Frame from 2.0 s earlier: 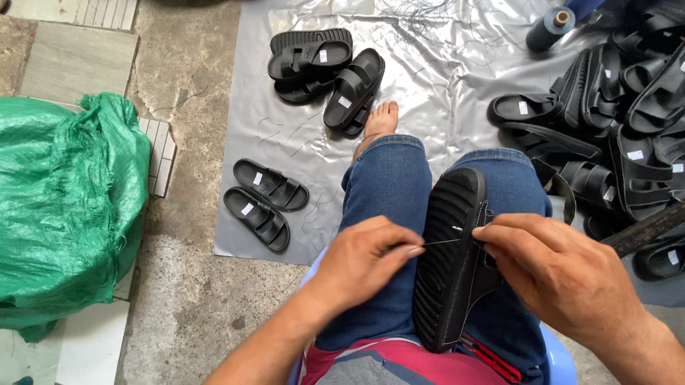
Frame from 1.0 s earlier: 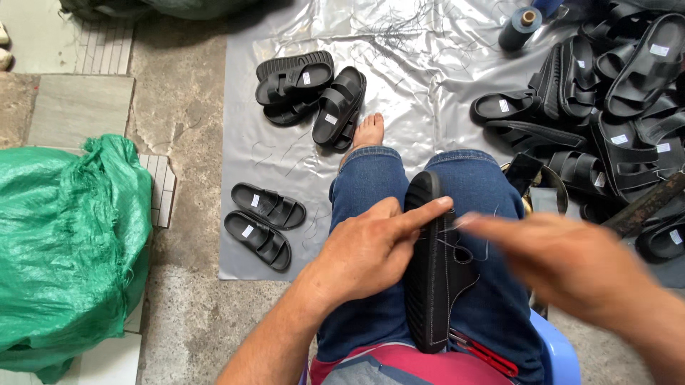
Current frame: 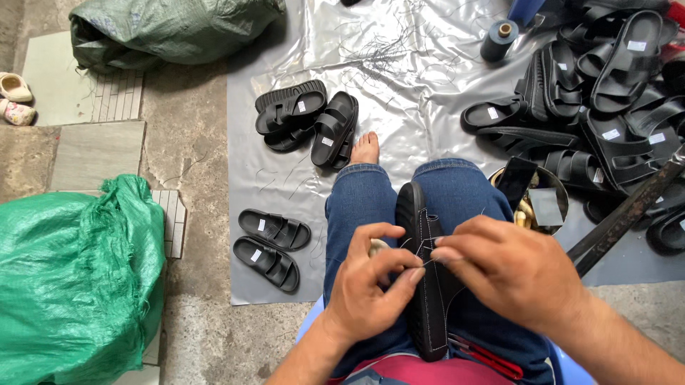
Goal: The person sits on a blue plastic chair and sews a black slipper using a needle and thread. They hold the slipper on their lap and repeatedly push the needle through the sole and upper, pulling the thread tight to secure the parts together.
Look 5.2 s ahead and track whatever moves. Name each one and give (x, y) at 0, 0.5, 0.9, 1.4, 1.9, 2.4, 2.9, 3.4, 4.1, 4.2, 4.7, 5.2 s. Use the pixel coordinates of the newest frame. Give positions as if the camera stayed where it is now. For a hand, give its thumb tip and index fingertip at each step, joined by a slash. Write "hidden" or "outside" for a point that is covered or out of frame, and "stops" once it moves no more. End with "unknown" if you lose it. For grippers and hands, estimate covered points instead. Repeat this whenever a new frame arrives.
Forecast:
black slipper with white stitching: (428, 273) (428, 273) (428, 273) (425, 274) (424, 270) (423, 268) (423, 269) (424, 268) (418, 265) (414, 263) (414, 263) (421, 266)
sewing awl needle with dark handle: (522, 213) (571, 201) (521, 214) (464, 229) (455, 214) (432, 231) (429, 231) (430, 232) (431, 229) (425, 227) (418, 229) (423, 226)
thin sewing thread: (427, 253) (442, 239) (436, 252) (423, 234) (415, 241) (424, 238) (424, 238) (424, 238) (403, 243) (400, 244) (384, 248) (409, 234)
left hand: (418, 274)/(418, 267) (401, 280)/(405, 273) (385, 272)/(399, 268) (414, 274)/(405, 226) (301, 224)/(309, 241) (408, 255)/(407, 211) (408, 255)/(407, 211) (410, 254)/(409, 211) (419, 250)/(414, 205) (418, 248)/(413, 201) (363, 270)/(364, 274) (404, 249)/(405, 198)
right hand: (440, 258)/(440, 245) (530, 195)/(532, 191) (451, 240)/(446, 229) (434, 230)/(431, 221) (491, 242)/(456, 211) (470, 244)/(431, 229) (472, 242)/(427, 229) (471, 242)/(428, 229) (448, 237)/(434, 227) (441, 237)/(434, 228) (448, 247)/(419, 227) (449, 246)/(426, 217)

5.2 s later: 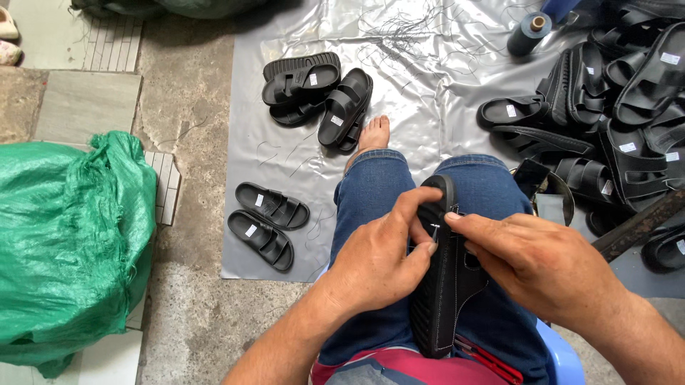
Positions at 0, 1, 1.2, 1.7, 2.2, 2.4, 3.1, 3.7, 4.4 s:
sewing awl needle with dark handle: (447, 227) hidden hidden (546, 235) (533, 197) (537, 196) (449, 227) (449, 223) (450, 220)
thin sewing thread: (436, 234) (456, 239) (452, 247) (467, 253) hidden hidden hidden hidden hidden
left hand: (427, 249)/(435, 195) (440, 236)/(445, 231) (439, 263)/(443, 254) (414, 250)/(419, 210) (435, 275)/(425, 217) (416, 250)/(434, 218) (430, 252)/(434, 201) (430, 248)/(435, 204) (445, 245)/(441, 199)
right hand: (472, 251)/(453, 218) (476, 250)/(460, 251) (459, 250)/(462, 227) (521, 221)/(518, 228) (518, 188)/(511, 197) (520, 193)/(524, 207) (489, 244)/(452, 222) (491, 241)/(448, 222) (469, 231)/(453, 219)

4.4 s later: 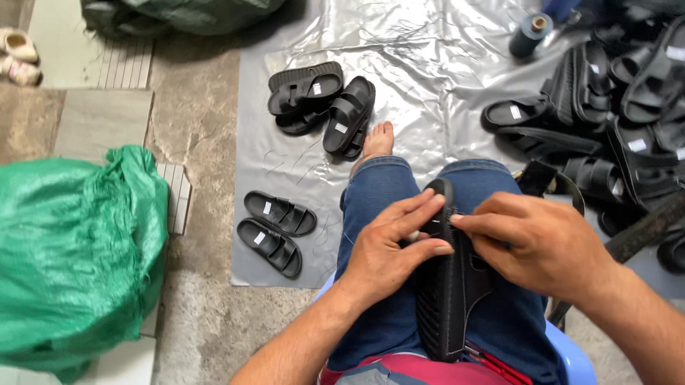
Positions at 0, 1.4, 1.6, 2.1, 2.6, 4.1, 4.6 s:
black slipper with white stitching: (448, 273) (453, 277) (455, 283) (462, 280) (462, 280) (453, 272) (451, 270)
sewing awl needle with dark handle: (452, 222) (471, 220) (488, 216) (506, 222) (526, 229) (454, 222) (451, 221)
thin sewing thread: hidden (468, 229) (482, 229) (466, 234) (461, 249) hidden hidden
left hand: (447, 247)/(442, 202) (416, 237)/(460, 203) (466, 261)/(462, 206) (448, 245)/(451, 236) (438, 255)/(446, 237) (434, 245)/(439, 195) (433, 245)/(436, 196)
right hand: (471, 233)/(455, 221) (525, 255)/(477, 212) (539, 246)/(491, 206) (481, 235)/(479, 232) (480, 240)/(481, 250) (492, 236)/(454, 216) (497, 236)/(450, 220)

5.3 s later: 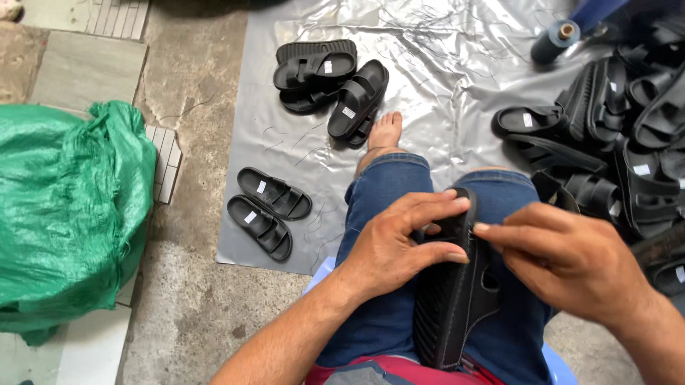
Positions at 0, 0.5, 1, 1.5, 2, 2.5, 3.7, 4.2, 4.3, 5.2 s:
black slipper with white stitching: (453, 281) (448, 278) (465, 286) (473, 292) (486, 299) (491, 296) (491, 296) (491, 296) (491, 296) (478, 288)
sewing awl needle with dark handle: (475, 232) (480, 227) (477, 229) (493, 226) (581, 263) hidden (530, 220) (562, 226) (531, 234) (479, 227)
thin sewing thread: hidden (454, 236) (453, 236) (485, 236) (514, 239) (483, 244) hidden (476, 233) hidden hidden
left hand: (463, 256)/(465, 205) (432, 242)/(436, 234) (436, 234)/(434, 210) (440, 234)/(481, 204) (488, 239)/(491, 230) (470, 269)/(475, 260) (414, 244)/(435, 220) (363, 212)/(370, 187) (412, 236)/(427, 201) (458, 256)/(468, 197)
right hand: (503, 250)/(481, 230) (504, 244)/(488, 226) (502, 257)/(483, 221) (540, 265)/(503, 219) (532, 284)/(523, 204) (491, 256)/(505, 254) (509, 205)/(497, 221) (590, 252)/(543, 217) (566, 262)/(522, 231) (516, 245)/(477, 226)

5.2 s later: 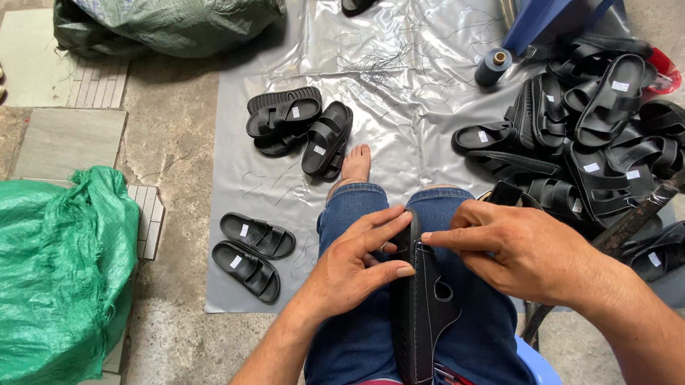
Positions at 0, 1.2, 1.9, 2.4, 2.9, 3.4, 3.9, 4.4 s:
black slipper with white stitching: (421, 298) (406, 291) (421, 295) (423, 302) (429, 301) (429, 301) (422, 297) (418, 297)
sewing awl needle with dark handle: (424, 243) (426, 244) (429, 243) (464, 226) (479, 223) (497, 220) (483, 209) (447, 230)
thin sewing thread: hidden (404, 252) (414, 246) (427, 249) (441, 251) (428, 248) stops
left hand: (407, 272)/(408, 217) (391, 259)/(391, 249) (407, 257)/(396, 231) (437, 271)/(433, 218) (428, 271)/(431, 263) (405, 293)/(414, 298) (392, 267)/(412, 232) (341, 239)/(345, 218)
right hand: (458, 254)/(422, 241) (447, 252)/(434, 238) (455, 256)/(433, 236) (517, 252)/(467, 213) (459, 247)/(464, 252) (460, 233)/(459, 237) (449, 217)/(449, 231) (484, 245)/(436, 222)

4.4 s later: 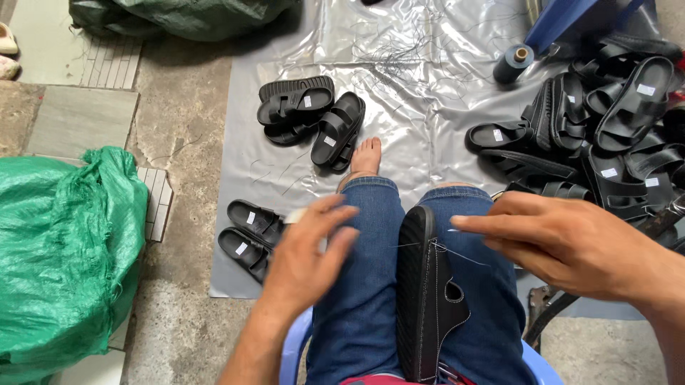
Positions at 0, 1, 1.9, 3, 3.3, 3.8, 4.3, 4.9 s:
sewing awl needle with dark handle: (460, 230) (449, 238) (436, 242) (440, 243) (478, 222) (514, 239) (504, 244) (487, 222)
thin sewing thread: (439, 247) hidden (409, 248) (449, 238) (459, 236) (460, 248) (444, 246) (439, 243)
left hand: (351, 233)/(356, 212) (430, 272)/(431, 222) (417, 266)/(412, 215) (416, 257)/(442, 208) (437, 265)/(443, 219) (444, 249)/(447, 240) (399, 257)/(405, 232) (411, 258)/(424, 227)
right hand: (498, 247)/(449, 221) (478, 245)/(453, 237) (454, 247)/(450, 237) (479, 259)/(448, 237) (543, 236)/(485, 212) (469, 242)/(473, 260) (466, 253)/(464, 255) (454, 222)/(450, 227)

